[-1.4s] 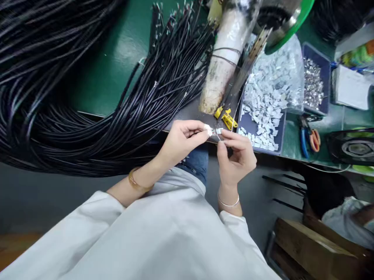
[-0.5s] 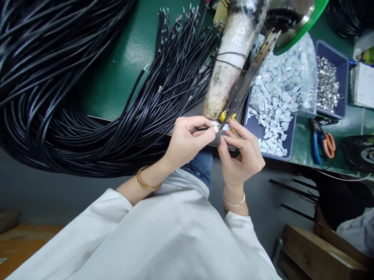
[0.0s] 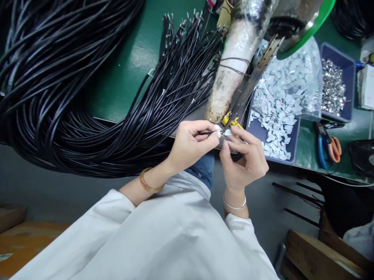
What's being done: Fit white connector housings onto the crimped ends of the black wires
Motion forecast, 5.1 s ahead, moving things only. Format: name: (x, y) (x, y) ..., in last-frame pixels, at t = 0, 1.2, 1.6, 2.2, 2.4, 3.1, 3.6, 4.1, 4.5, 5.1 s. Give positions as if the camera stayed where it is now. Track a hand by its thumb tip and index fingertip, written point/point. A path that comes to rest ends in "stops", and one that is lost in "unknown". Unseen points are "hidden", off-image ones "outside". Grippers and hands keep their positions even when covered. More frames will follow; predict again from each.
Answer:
black cable: (205, 133) (205, 137) (208, 162) hidden hidden hidden hidden hidden hidden hidden
small white connector: (228, 133) (226, 137) (227, 166) hidden hidden hidden hidden hidden hidden hidden
black cable: hidden hidden hidden (167, 105) (197, 194) (203, 143) (203, 148) (201, 143) (200, 137) (204, 132)
small white connector: hidden hidden hidden hidden hidden (238, 141) (223, 142) (237, 141) (230, 137) (228, 132)
left hand: (218, 135)/(220, 138) (217, 139)/(219, 144) (217, 162)/(217, 167) (183, 116)/(188, 109) (213, 212)/(215, 221) (223, 150)/(217, 152) (229, 157)/(217, 161) (222, 151)/(220, 150) (220, 143)/(220, 143) (221, 135)/(223, 138)
right hand: (223, 143)/(224, 143) (229, 143)/(235, 142) unknown

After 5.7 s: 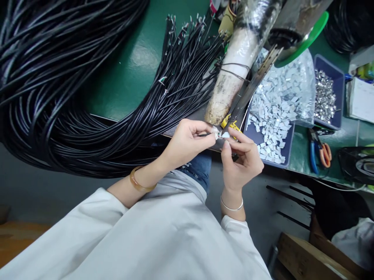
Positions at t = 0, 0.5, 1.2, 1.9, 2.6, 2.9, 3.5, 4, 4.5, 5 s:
black cable: (203, 135) (203, 136) (204, 141) (208, 157) hidden hidden hidden hidden hidden hidden
small white connector: (226, 135) (226, 136) (226, 142) (225, 166) hidden hidden hidden hidden hidden hidden
black cable: hidden hidden hidden hidden (196, 145) (201, 148) (202, 154) (199, 142) (201, 137) (203, 134)
small white connector: hidden hidden hidden hidden (225, 142) (221, 142) (219, 144) (222, 147) (223, 138) (226, 133)
left hand: (219, 137)/(221, 140) (218, 139)/(222, 142) (218, 145)/(221, 149) (214, 158)/(217, 159) (217, 149)/(215, 149) (222, 153)/(219, 153) (224, 162)/(215, 169) (220, 150)/(215, 148) (219, 142)/(215, 146) (219, 138)/(217, 142)
right hand: (224, 145)/(226, 145) (223, 144)/(225, 142) (234, 147)/(236, 147) (257, 130)/(258, 132) (228, 149)/(227, 150) (223, 148)/(222, 148) (221, 154)/(220, 155) (227, 158)/(225, 157) (221, 151)/(222, 151) (223, 144)/(224, 144)

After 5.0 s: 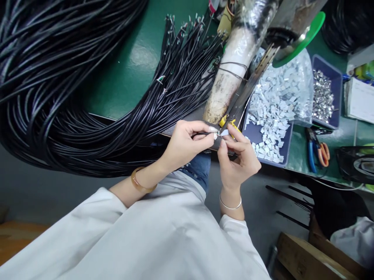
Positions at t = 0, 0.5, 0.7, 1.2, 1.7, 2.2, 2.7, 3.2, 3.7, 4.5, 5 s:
black cable: (202, 133) (201, 132) (202, 132) (202, 135) (201, 135) (201, 131) (200, 153) hidden hidden hidden hidden
small white connector: (224, 132) (224, 134) (225, 134) (224, 137) (221, 137) (225, 134) (222, 162) hidden hidden hidden hidden
black cable: hidden hidden hidden hidden hidden hidden hidden hidden (186, 206) (197, 145) (199, 146)
left hand: (218, 137)/(216, 141) (216, 137)/(215, 141) (217, 137)/(218, 138) (217, 139)/(216, 143) (215, 138)/(214, 145) (218, 135)/(219, 138) (214, 159)/(216, 159) (154, 87)/(124, 47) (180, 200)/(171, 213) (219, 150)/(212, 151) (217, 149)/(213, 157)
right hand: (221, 143)/(223, 143) (222, 144)/(223, 143) (222, 143)/(223, 141) (236, 147)/(238, 145) (220, 145)/(222, 144) (222, 143)/(224, 144) (261, 161)/(258, 156) (249, 139)/(251, 143) (253, 139)/(255, 142) (221, 147)/(220, 146) (219, 148)/(220, 147)

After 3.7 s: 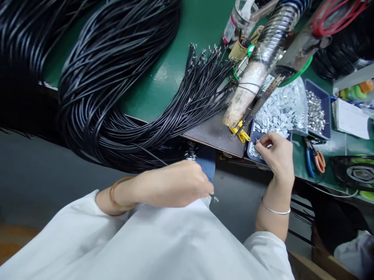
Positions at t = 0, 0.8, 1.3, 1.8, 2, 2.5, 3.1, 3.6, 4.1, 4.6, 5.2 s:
black cable: (209, 194) (216, 144) (217, 146) (216, 150) (216, 145) (216, 141) (217, 140) stops
small white connector: hidden (236, 142) (234, 141) (237, 140) (251, 140) (239, 139) (234, 139) (234, 136) (240, 134) (238, 138) (236, 138)
left hand: (204, 189)/(196, 200) (235, 149)/(229, 150) (232, 148)/(228, 155) (231, 150)/(234, 151) (231, 149)/(230, 149) (232, 144)/(232, 147) (232, 142)/(228, 146) (229, 139)/(227, 144) (230, 137)/(230, 143) (232, 139)/(232, 145) (230, 141)/(231, 145)
right hand: (259, 144)/(261, 146) (235, 147)/(234, 146) (233, 148)/(235, 147) (241, 147)/(239, 149) (260, 148)/(259, 146) (242, 148)/(245, 147) (235, 149)/(237, 149) (233, 147)/(235, 148) (232, 147)/(234, 147) (235, 146)/(238, 147) (234, 146)/(238, 146)

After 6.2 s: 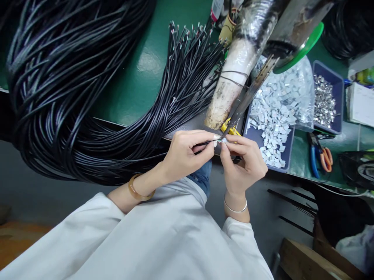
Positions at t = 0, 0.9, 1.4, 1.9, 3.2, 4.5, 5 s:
small white connector: (224, 141) (218, 171) hidden hidden hidden hidden hidden
black cable: hidden hidden hidden (177, 132) (201, 154) (199, 146) (200, 142)
bundle of black cables: (153, 127) (158, 123) (145, 134) (131, 137) (152, 131) stops
left hand: (214, 145)/(221, 144) (172, 128)/(165, 100) (151, 135)/(150, 114) (176, 137)/(176, 136) (228, 166)/(214, 169) (218, 153)/(215, 154) (220, 146)/(216, 152)
right hand: (222, 145)/(223, 145) (242, 153)/(246, 154) (283, 170)/(291, 150) (263, 141)/(262, 144) (220, 155)/(219, 154) (224, 158)/(223, 158) (222, 156)/(222, 156)

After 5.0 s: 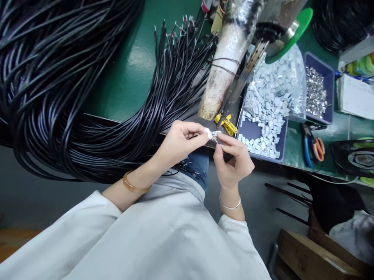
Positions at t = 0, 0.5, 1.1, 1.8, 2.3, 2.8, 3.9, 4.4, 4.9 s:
small white connector: (216, 134) (218, 132) (220, 128) (219, 133) (219, 132) (219, 131) (220, 128) (207, 157) hidden
left hand: (215, 137)/(211, 143) (213, 134)/(212, 137) (212, 131)/(212, 135) (211, 134)/(212, 138) (212, 134)/(210, 140) (213, 134)/(211, 140) (212, 130)/(210, 140) (198, 153)/(203, 139) (153, 122)/(149, 104)
right hand: (217, 147)/(217, 147) (215, 145)/(216, 148) (218, 141)/(219, 142) (243, 142)/(244, 140) (220, 141)/(221, 138) (220, 139)/(222, 137) (217, 138)/(218, 138) unknown

